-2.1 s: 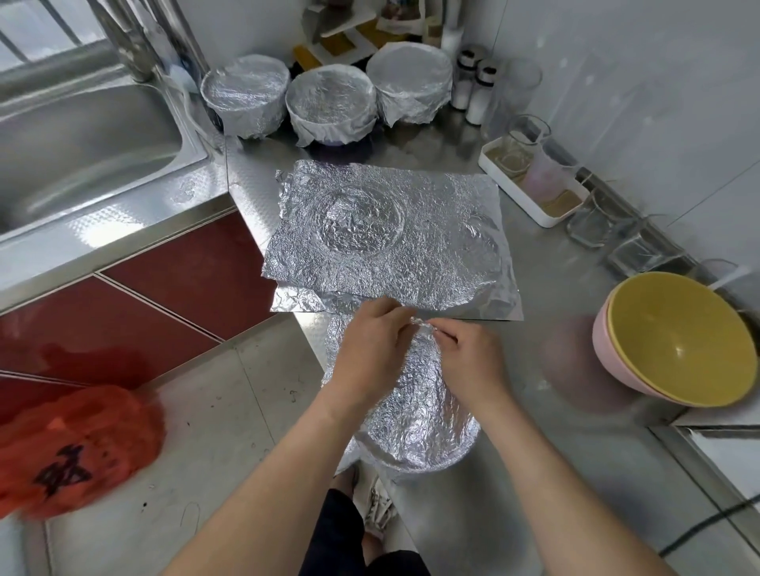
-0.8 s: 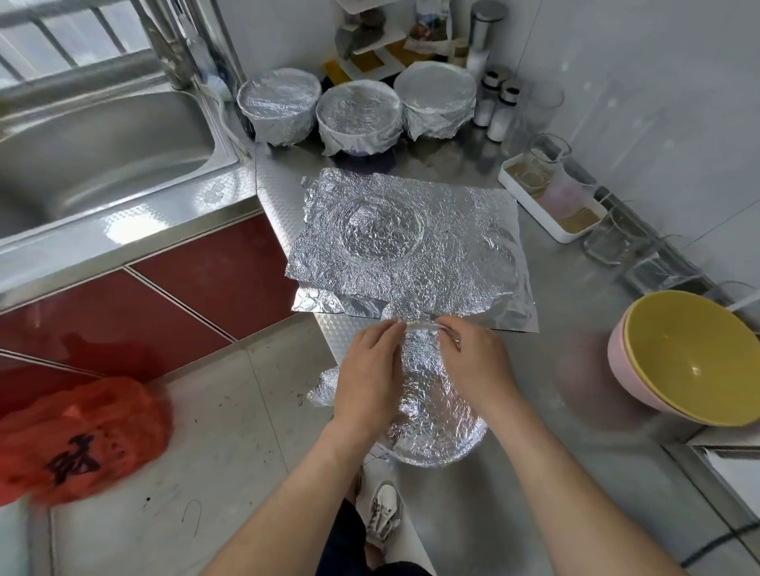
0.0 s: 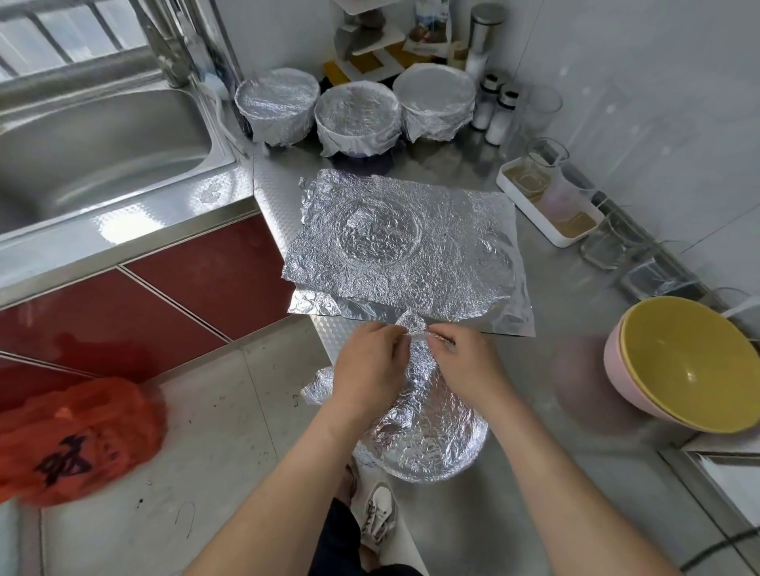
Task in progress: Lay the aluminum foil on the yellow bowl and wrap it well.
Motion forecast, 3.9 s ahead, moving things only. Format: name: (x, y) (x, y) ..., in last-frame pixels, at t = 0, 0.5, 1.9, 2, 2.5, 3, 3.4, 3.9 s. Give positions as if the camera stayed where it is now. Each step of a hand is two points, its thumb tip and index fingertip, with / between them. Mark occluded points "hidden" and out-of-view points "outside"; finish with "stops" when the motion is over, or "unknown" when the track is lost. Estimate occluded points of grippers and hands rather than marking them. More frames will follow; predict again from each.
foil-covered bowl: (420, 406) (422, 411) (426, 387) (425, 387) (415, 395) (412, 400) (409, 404) (416, 410)
left hand: (405, 330)/(405, 335) (409, 335)/(418, 303) (401, 357)/(397, 310) (396, 356)/(397, 311) (385, 342)/(391, 311) (383, 333)/(390, 310) (388, 332)/(394, 313) (402, 333)/(400, 336)
right hand: (428, 333)/(423, 329) (423, 339)/(409, 320) (466, 328)/(466, 312) (465, 330)/(468, 314) (448, 333)/(433, 332) (425, 325)/(425, 318) (425, 332)/(415, 331) (436, 338)/(425, 338)

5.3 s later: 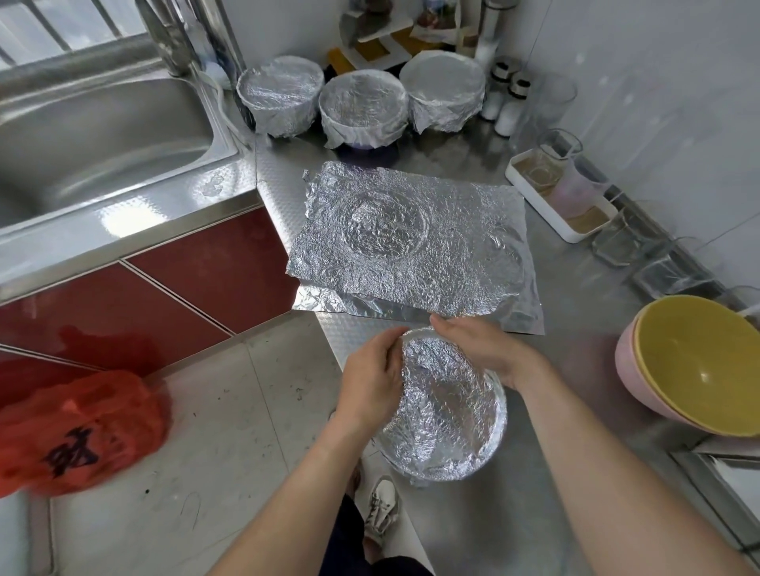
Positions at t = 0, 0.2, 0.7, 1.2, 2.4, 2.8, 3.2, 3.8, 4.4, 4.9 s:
foil-covered bowl: (435, 405) (436, 404) (436, 404) (443, 400) (435, 384) (415, 374) (431, 398) (436, 403) (437, 407) (436, 416)
left hand: (398, 338)/(410, 325) (406, 333)/(414, 319) (422, 321)/(428, 313) (405, 332)/(400, 368) (393, 437)/(401, 422) (354, 360)/(344, 345) (378, 328)/(376, 317) (394, 327)/(392, 372) (428, 326)/(431, 332) (410, 344)/(416, 334)
right hand: (430, 313)/(424, 319) (430, 318)/(416, 316) (428, 314)/(421, 323) (424, 326)/(429, 339) (497, 367)/(488, 382) (459, 320)/(451, 329) (510, 336)/(496, 327) (465, 337)/(472, 366) (458, 336)/(446, 334) (451, 341)/(435, 337)

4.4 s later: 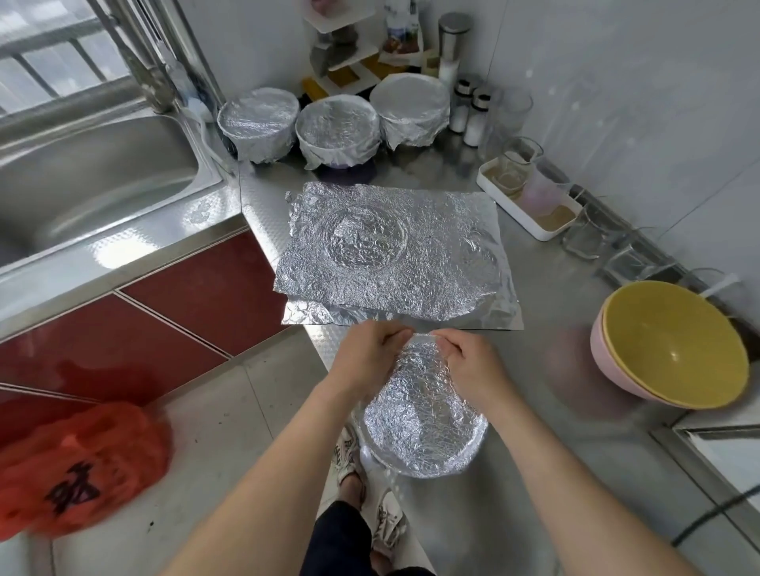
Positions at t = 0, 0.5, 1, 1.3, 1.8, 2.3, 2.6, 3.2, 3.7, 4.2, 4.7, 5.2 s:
foil-covered bowl: (423, 405) (422, 413) (406, 403) (403, 401) (396, 372) (405, 241) (429, 190) (421, 173) (411, 172) (419, 171) (420, 166) (425, 159)
crinkled aluminum foil sheet: (391, 252) (391, 252) (391, 252) (391, 252) (391, 252) (391, 252) (387, 257) (411, 313) (427, 328) stops
smooth aluminum foil sheet: (494, 318) (494, 318) (494, 318) (494, 318) (494, 318) (494, 318) (392, 321) hidden hidden hidden hidden hidden
left hand: (407, 328)/(412, 333) (392, 346)/(398, 337) (351, 339)/(365, 334) (341, 341)/(363, 337) (335, 320)/(345, 316) (319, 203)/(340, 206) (367, 269)/(380, 246) (365, 226)/(368, 212) (375, 161)/(376, 159) (382, 168)/(388, 162) (395, 180)/(383, 176) (405, 220)/(384, 192)
right hand: (438, 336)/(427, 335) (431, 341)/(417, 339) (452, 361)/(450, 343) (444, 358)/(438, 344) (433, 322)/(424, 316) (437, 203)/(437, 225) (463, 170)/(454, 185) (457, 154)/(447, 167) (450, 148)/(439, 167) (457, 149)/(451, 163) (461, 152)/(454, 164) (483, 247)/(500, 235)

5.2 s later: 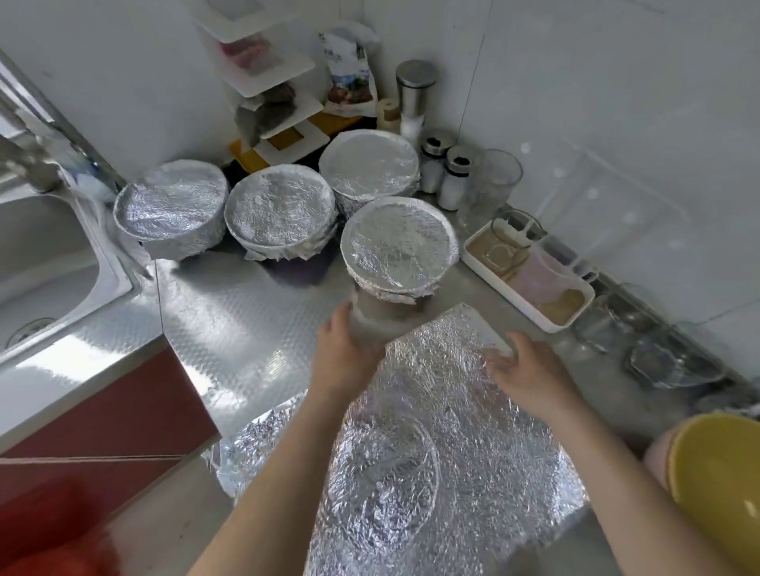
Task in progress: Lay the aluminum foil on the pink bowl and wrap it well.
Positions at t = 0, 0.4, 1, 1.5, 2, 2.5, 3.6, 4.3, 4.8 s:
crinkled aluminum foil sheet: (422, 445) (403, 461) (404, 441) (398, 432) (425, 456) (365, 274) (407, 422) (412, 406) (412, 406)
left hand: (385, 344)/(352, 301) (373, 510)/(358, 447) outside/(248, 560) (308, 571)/(238, 515) (441, 554)/(459, 549) unknown
right hand: (486, 362)/(502, 337) (515, 445)/(539, 387) (587, 516)/(577, 459) (564, 501)/(556, 486) (609, 505)/(616, 427) (541, 452)/(505, 353) (522, 547)/(516, 546) (519, 491)/(559, 529) (519, 469)/(536, 490)

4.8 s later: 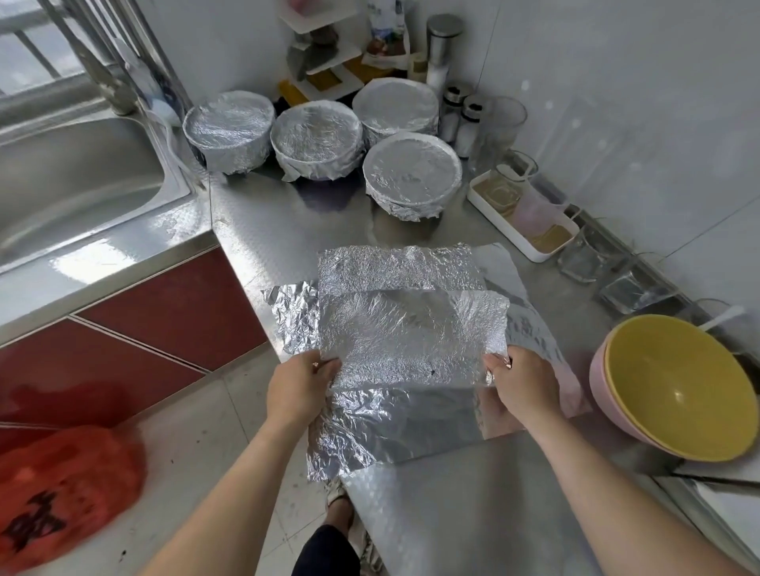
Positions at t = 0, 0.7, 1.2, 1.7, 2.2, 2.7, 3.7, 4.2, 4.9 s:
crinkled aluminum foil sheet: (411, 323) (409, 321) (407, 321) (409, 321) (411, 322) (409, 326) (410, 330) (403, 316) (251, 166)
yellow bowl: (680, 387) (680, 387) (680, 387) (680, 387) (680, 387) (680, 387) (683, 386) (653, 308) (414, 327)
left hand: (337, 356)/(330, 372) (336, 341)/(317, 325) (412, 362)/(384, 315) (413, 363)/(381, 315) (409, 365)/(383, 317) (405, 383)/(387, 337) (417, 388)/(421, 343) (373, 341)/(382, 333) (239, 264)/(240, 265)
right hand: (489, 353)/(502, 371) (491, 344)/(506, 359) (484, 351)/(511, 344) (420, 409)/(438, 364) (454, 396)/(467, 348) (422, 427)/(425, 380) (612, 364)/(606, 385) (604, 362)/(595, 332) (403, 401)/(385, 388)

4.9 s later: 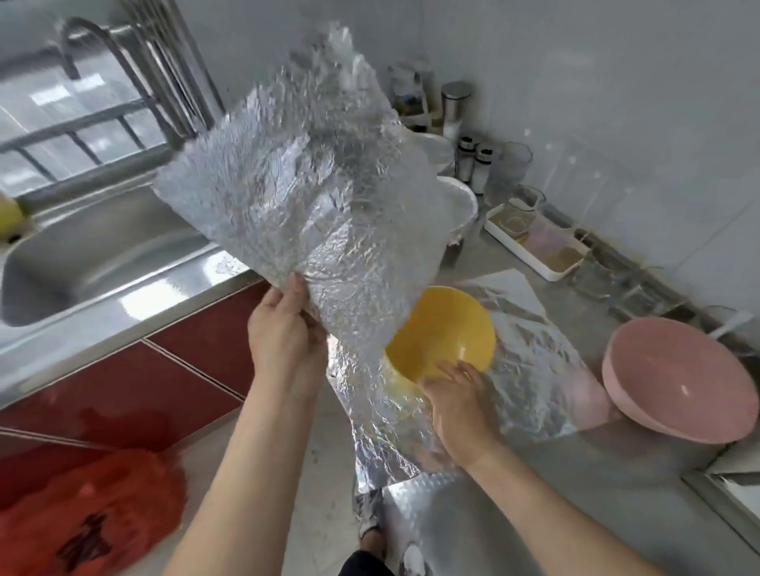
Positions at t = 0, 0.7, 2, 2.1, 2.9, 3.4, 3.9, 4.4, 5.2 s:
crinkled aluminum foil sheet: (318, 202) (449, 312) (438, 339) (434, 342) (441, 336) (433, 336) (435, 334) (443, 329) (437, 347)
yellow bowl: (442, 335) (444, 400) (444, 400) (444, 400) (444, 400) (444, 400) (444, 400) (444, 400) (432, 428)
left hand: (306, 275)/(308, 274) (399, 339)/(409, 347) (440, 381)/(444, 358) (437, 385)/(442, 365) (432, 386)/(429, 378) (433, 382)/(430, 379) (437, 383)/(434, 379) (442, 376)/(435, 381) (420, 413)/(420, 412)
right hand: (435, 403)/(418, 391) (498, 372)/(501, 358) (501, 362)/(521, 331) (497, 360)/(512, 326) (510, 352)/(531, 323) (479, 361)/(478, 346) (461, 383)/(458, 386) (482, 374)/(466, 380) (454, 415)/(454, 411)

